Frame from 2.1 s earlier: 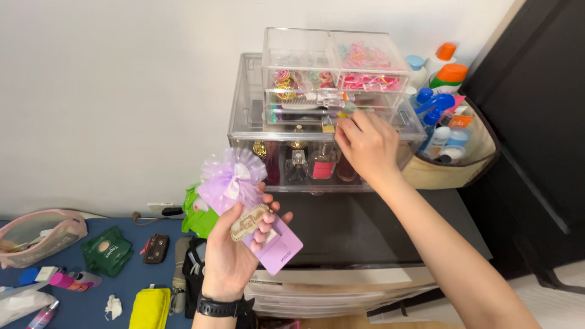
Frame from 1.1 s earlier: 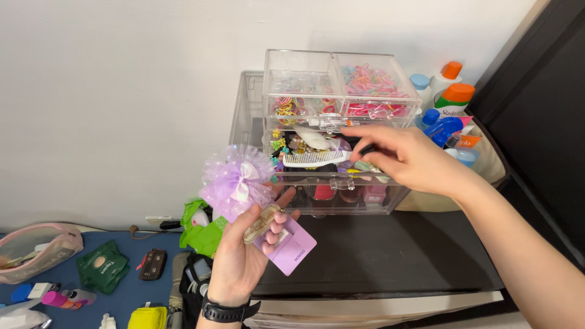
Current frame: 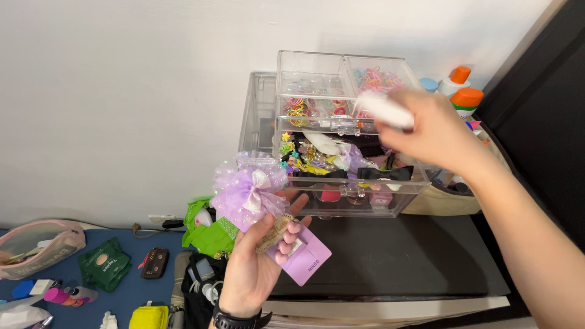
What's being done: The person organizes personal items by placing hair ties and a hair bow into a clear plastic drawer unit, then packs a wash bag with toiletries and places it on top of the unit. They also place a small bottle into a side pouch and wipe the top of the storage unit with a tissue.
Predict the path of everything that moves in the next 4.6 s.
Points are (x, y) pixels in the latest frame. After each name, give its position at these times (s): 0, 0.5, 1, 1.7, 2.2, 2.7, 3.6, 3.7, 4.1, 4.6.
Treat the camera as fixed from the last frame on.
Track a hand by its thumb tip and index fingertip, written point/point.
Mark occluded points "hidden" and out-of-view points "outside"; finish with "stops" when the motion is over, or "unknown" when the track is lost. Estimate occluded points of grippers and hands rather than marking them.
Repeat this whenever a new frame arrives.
purple tulle hair bow with carded hair clip: (265, 215) (267, 216) (267, 218) (295, 217) (288, 175) (291, 167) (242, 115) (246, 116) stops
white comb: (384, 110) (365, 159) (461, 130) (410, 173) (408, 149) (409, 150) (434, 122) (413, 140) (380, 156) (366, 160)
black tint brush comb: (361, 144) (365, 145) (398, 123) (354, 178) (343, 143) (347, 143) (417, 185) (411, 189) (381, 197) (391, 202)
clear plastic drawer of hair accessories: (351, 166) (351, 166) (351, 166) (350, 158) (344, 146) (346, 144) (340, 134) (340, 134) (340, 134) (344, 139)
left hand: (269, 213)/(288, 194) (271, 215)/(293, 196) (271, 217)/(289, 194) (304, 221)/(319, 202) (301, 175)/(313, 156) (301, 166)/(311, 146) (265, 122)/(264, 126) (270, 127)/(267, 131) stops
right hand: (382, 133)/(382, 119) (378, 158)/(375, 147) (430, 124)/(437, 122) (383, 177)/(382, 170) (379, 144)/(377, 140) (381, 144)/(383, 137) (403, 136)/(418, 122) (395, 144)/(404, 130) (359, 146)/(367, 132) (363, 153)/(367, 136)

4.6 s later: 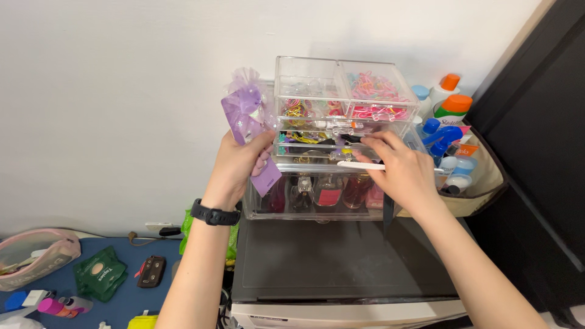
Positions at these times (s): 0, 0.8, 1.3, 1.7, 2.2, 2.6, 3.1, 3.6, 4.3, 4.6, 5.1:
purple tulle hair bow with carded hair clip: (250, 126) (251, 127) (252, 125) (251, 126) (256, 128) (240, 192) outside outside outside outside (69, 232)
white comb: (364, 165) (430, 132) (405, 132) (410, 132) (411, 133) (400, 180) (134, 322) outside outside (15, 278) (73, 236)
black tint brush comb: (388, 206) (425, 190) (397, 194) (400, 197) (402, 196) (372, 248) outside outside outside (7, 289) hidden
pink wash bag: (35, 258) (35, 258) (35, 258) (35, 258) (35, 258) (35, 258) (35, 258) (35, 258) (35, 258) (35, 258) (74, 237)
left hand: (271, 134)/(267, 136) (273, 134)/(270, 138) (273, 130)/(270, 138) (272, 134)/(271, 141) (277, 135)/(275, 142) (254, 198)/(266, 196) outside outside outside outside (62, 249)/(64, 238)
right hand: (361, 159)/(365, 142) (393, 152)/(427, 116) (379, 143)/(417, 128) (383, 143)/(422, 127) (385, 145)/(424, 129) (370, 176)/(385, 165) (140, 318)/(131, 304) outside outside outside/(2, 295) (64, 240)/(65, 243)

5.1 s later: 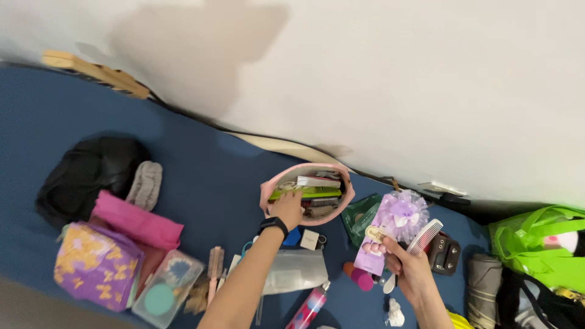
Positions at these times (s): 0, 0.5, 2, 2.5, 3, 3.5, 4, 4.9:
purple tulle hair bow with carded hair clip: (391, 228) (312, 188) hidden hidden hidden hidden hidden hidden
white comb: (417, 247) (333, 192) hidden hidden hidden hidden hidden hidden
pink wash bag: (308, 193) (306, 204) (301, 200) (301, 201) (299, 204) (299, 204) (301, 206) (305, 199)
dark green double sachet: (362, 218) (362, 218) (362, 218) (362, 224) (362, 237) (361, 231) (375, 193) (310, 170)
left hand: (302, 210)/(299, 192) (299, 207)/(297, 198) (304, 209)/(302, 181) (309, 209)/(305, 186) (323, 205)/(310, 178) (324, 203)/(313, 184) (322, 199)/(314, 189) (300, 187)/(291, 183)
right hand: (387, 240)/(389, 247) (329, 197)/(333, 185) (312, 187)/(307, 185) (363, 219)/(375, 196) (363, 240)/(376, 220) (365, 225)/(373, 226) (398, 197)/(399, 193) (337, 175)/(335, 168)

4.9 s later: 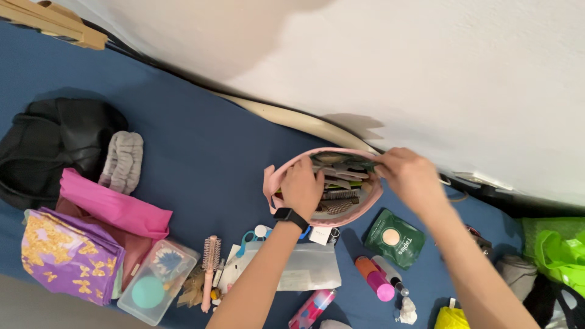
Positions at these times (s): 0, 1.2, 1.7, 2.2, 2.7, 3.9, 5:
pink wash bag: (324, 186) (323, 190) (322, 177) (317, 174) (317, 178) (321, 176) (325, 175)
dark green double sachet: (347, 164) (330, 167) (307, 160) (319, 153) stops
dark green single sachet: (395, 239) (395, 239) (395, 239) (387, 233) (401, 217) (317, 166) (317, 172)
left hand: (321, 172)/(309, 165) (332, 178)/(332, 174) (329, 176)/(324, 175) (331, 154)/(317, 151) (336, 166)/(330, 163) (323, 178)/(313, 177) (320, 170)/(308, 130)
right hand: (379, 170)/(378, 160) (367, 172)/(373, 170) (313, 161)/(309, 153) (387, 233)/(396, 205) (396, 221)/(407, 214) (336, 169)/(330, 159) (312, 293)/(297, 253)

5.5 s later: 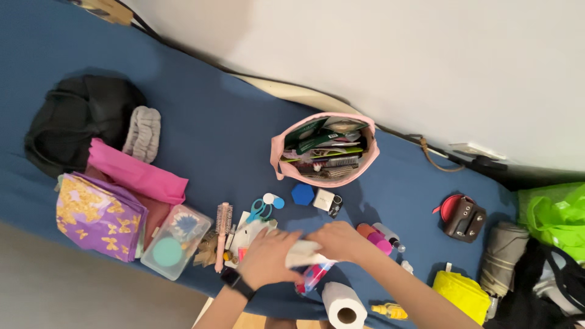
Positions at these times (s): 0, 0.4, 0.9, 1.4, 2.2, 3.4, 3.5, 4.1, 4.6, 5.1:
pink wash bag: (324, 150) (324, 150) (324, 150) (329, 156) (331, 153) (331, 152) (330, 152) (332, 147) (339, 148) (405, 200)
translucent white plastic packet: (302, 252) (318, 271) (344, 225) (407, 142) (329, 155) (334, 150) (327, 149) (351, 152) stops
left hand: (299, 284)/(298, 232) (273, 263)/(279, 226) (334, 231)/(330, 209) (330, 179)/(326, 148) (335, 182)/(330, 149) (318, 166)/(318, 167) (320, 163)/(320, 163) (334, 126)/(323, 118) (335, 187)/(341, 149) (371, 193)/(371, 190)
right hand: (317, 255)/(306, 245) (348, 285)/(339, 272) (355, 254)/(349, 229) (396, 162)/(399, 143) (351, 152)/(335, 140) (326, 150)/(319, 142) (333, 160)/(336, 145) (351, 174)/(353, 171) (357, 158)/(355, 153) (449, 208)/(454, 200)

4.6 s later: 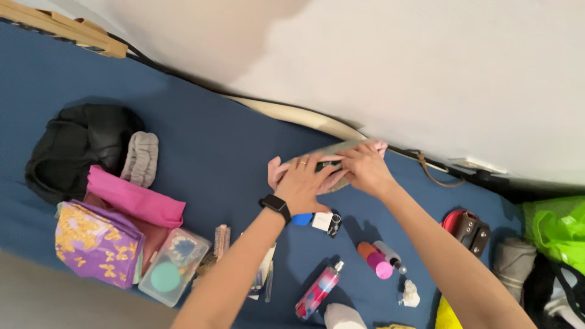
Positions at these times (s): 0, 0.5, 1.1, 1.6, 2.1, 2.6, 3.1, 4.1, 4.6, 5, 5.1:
pink wash bag: (327, 167) (389, 230) hidden hidden hidden hidden hidden hidden hidden hidden hidden
left hand: (326, 207)/(330, 167) (362, 230)/(363, 227) unknown
right hand: (348, 174)/(345, 168) (448, 243)/(452, 236) outside unknown

